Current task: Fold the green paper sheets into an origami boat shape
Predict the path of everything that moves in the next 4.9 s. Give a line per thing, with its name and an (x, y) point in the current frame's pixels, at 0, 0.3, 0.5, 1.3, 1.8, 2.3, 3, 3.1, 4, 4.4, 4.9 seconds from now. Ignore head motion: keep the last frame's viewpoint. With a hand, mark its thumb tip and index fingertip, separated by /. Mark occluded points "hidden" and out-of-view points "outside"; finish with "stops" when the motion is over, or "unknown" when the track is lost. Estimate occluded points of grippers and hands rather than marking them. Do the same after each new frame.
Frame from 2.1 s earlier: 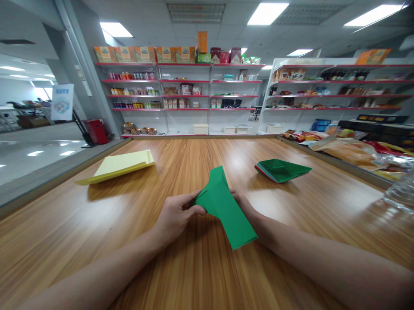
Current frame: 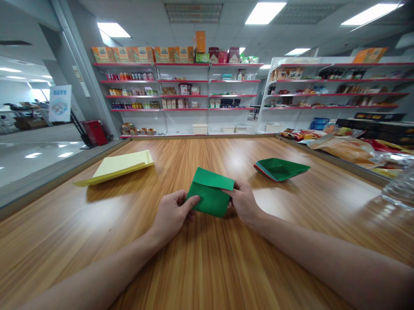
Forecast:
folded green paper sheet: (210, 191) (211, 191) (211, 193) (209, 191) (207, 189) (208, 190) (202, 203) (203, 206) (202, 215) (199, 210) (199, 211)
left hand: (200, 196)/(194, 208) (200, 197)/(193, 210) (200, 197)/(193, 210) (196, 193)/(189, 206) (195, 193)/(189, 206) (196, 194)/(191, 204) (198, 198)/(200, 189) (200, 202)/(202, 191) (195, 217)/(196, 202) (192, 213)/(194, 196) (191, 214)/(194, 198)
right hand: (219, 186)/(223, 192) (222, 184)/(222, 191) (222, 185)/(221, 189) (225, 184)/(221, 190) (222, 180)/(226, 195) (217, 184)/(218, 194) (217, 193)/(214, 182) (216, 193)/(214, 193) (213, 215)/(209, 219) (208, 210)/(206, 212) (207, 210)/(208, 212)

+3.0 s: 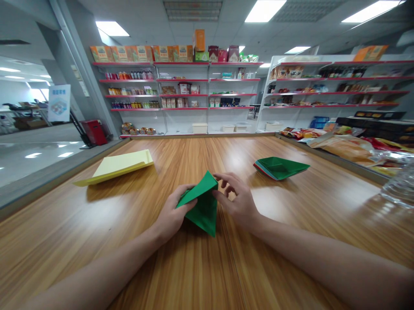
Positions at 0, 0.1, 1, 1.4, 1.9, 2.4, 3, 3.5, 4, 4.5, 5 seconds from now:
folded green paper sheet: (201, 202) (202, 205) (202, 214) (199, 209) (199, 210) (197, 215) (200, 210) (206, 196) (199, 215) (195, 223) (202, 204)
left hand: (197, 197)/(200, 188) (199, 201)/(201, 190) (194, 216)/(195, 201) (192, 212)/(193, 196) (190, 213)/(194, 197) (184, 216)/(195, 200) (194, 205)/(197, 194) (200, 199)/(195, 200) (193, 188)/(189, 205) stops
right hand: (217, 192)/(213, 181) (215, 192)/(214, 192) (213, 214)/(208, 218) (207, 209)/(206, 211) (206, 209)/(207, 211) (205, 218)/(216, 226) (214, 198)/(208, 195) (228, 176)/(218, 191) (211, 195)/(214, 204) (203, 209)/(208, 222) (213, 192)/(215, 206)

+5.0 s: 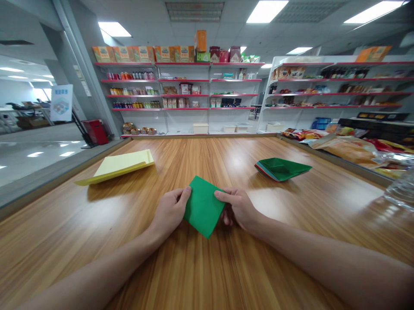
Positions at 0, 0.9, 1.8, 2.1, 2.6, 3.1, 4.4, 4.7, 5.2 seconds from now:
folded green paper sheet: (204, 205) (204, 215) (207, 219) (201, 203) (200, 202) (202, 226) (202, 202) (210, 201) (204, 201)
left hand: (192, 187)/(187, 205) (196, 193)/(200, 197) (203, 206)/(204, 211) (196, 196)/(200, 194) (194, 192)/(197, 194) (200, 203)/(200, 211) (194, 192)/(198, 197) (201, 203)/(205, 212) (200, 199)/(204, 206)
right hand: (214, 192)/(217, 206) (211, 202)/(204, 202) (212, 194)/(212, 200) (208, 198)/(206, 202) (207, 207)/(211, 218) (213, 194)/(219, 216) (211, 194)/(215, 207) (218, 185)/(213, 194) (211, 198)/(212, 211)

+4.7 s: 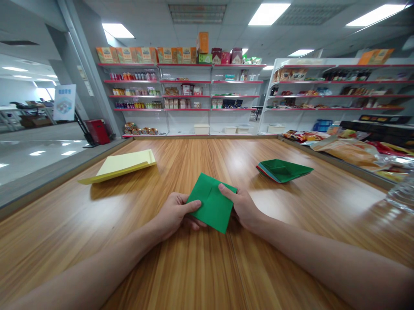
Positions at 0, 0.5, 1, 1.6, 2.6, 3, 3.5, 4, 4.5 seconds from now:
folded green paper sheet: (212, 201) (206, 201) (201, 215) (200, 204) (198, 210) (200, 205) (209, 182) (196, 200) (203, 206)
left hand: (203, 203)/(207, 212) (202, 199)/(206, 206) (192, 185)/(182, 207) (192, 186)/(195, 186) (188, 186)/(186, 201) (194, 188)/(195, 185) (178, 176)/(196, 184) (190, 187)/(197, 186) (194, 189)/(201, 192)
right hand: (220, 185)/(215, 194) (213, 198)/(214, 211) (206, 221)/(216, 238) (211, 196)/(214, 206) (207, 209)/(210, 217) (210, 202)/(207, 208) (219, 193)/(214, 195) (220, 208)/(207, 199) (216, 196)/(212, 206)

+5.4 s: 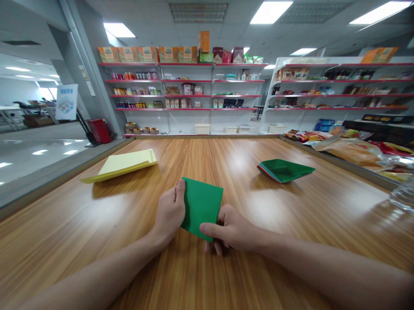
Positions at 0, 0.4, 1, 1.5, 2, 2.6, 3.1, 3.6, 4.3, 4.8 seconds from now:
folded green paper sheet: (201, 208) (203, 207) (205, 180) (215, 186) (216, 188) (210, 189) (199, 206) (196, 209) (200, 211) (200, 218)
left hand: (187, 182)/(182, 203) (188, 179)/(182, 200) (201, 191)/(200, 207) (212, 205)/(206, 221) (210, 204)/(207, 223) (192, 182)/(202, 195) (190, 184)/(191, 192) (184, 180)/(181, 199) (188, 179)/(185, 199) (190, 183)/(185, 202)
right hand: (201, 227)/(210, 246) (201, 229)/(210, 252) (216, 193)/(216, 203) (211, 205)/(211, 224) (212, 204)/(212, 223) (208, 207)/(212, 227) (214, 199)/(215, 218) (207, 222)/(213, 245) (208, 224)/(220, 244) (213, 205)/(224, 229)

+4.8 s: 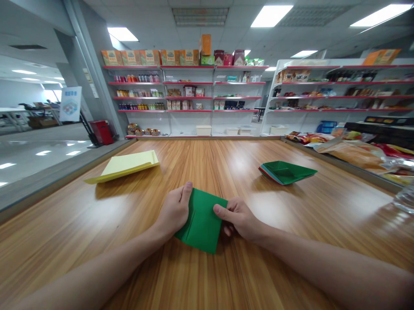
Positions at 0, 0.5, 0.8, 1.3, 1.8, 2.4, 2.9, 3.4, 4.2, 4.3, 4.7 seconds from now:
folded green paper sheet: (202, 219) (204, 228) (206, 216) (206, 204) (211, 212) (213, 210) (214, 208) (214, 208) (210, 210) (210, 211) (208, 191)
left hand: (193, 184)/(187, 203) (199, 188)/(191, 207) (195, 185)/(190, 203) (198, 191)/(198, 196) (202, 194)/(206, 198) (192, 185)/(199, 204) (195, 187)/(188, 204) (194, 185)/(192, 195) (210, 204)/(212, 196) (210, 204)/(212, 197) (195, 188)/(204, 190)
right hand: (215, 206)/(226, 230) (221, 202)/(230, 234) (225, 194)/(236, 219) (217, 193)/(219, 210) (216, 200)/(210, 202) (219, 197)/(213, 198) (219, 197)/(212, 196) (220, 196)/(213, 195) (217, 197)/(211, 198) (219, 193)/(213, 194) (226, 183)/(228, 182)

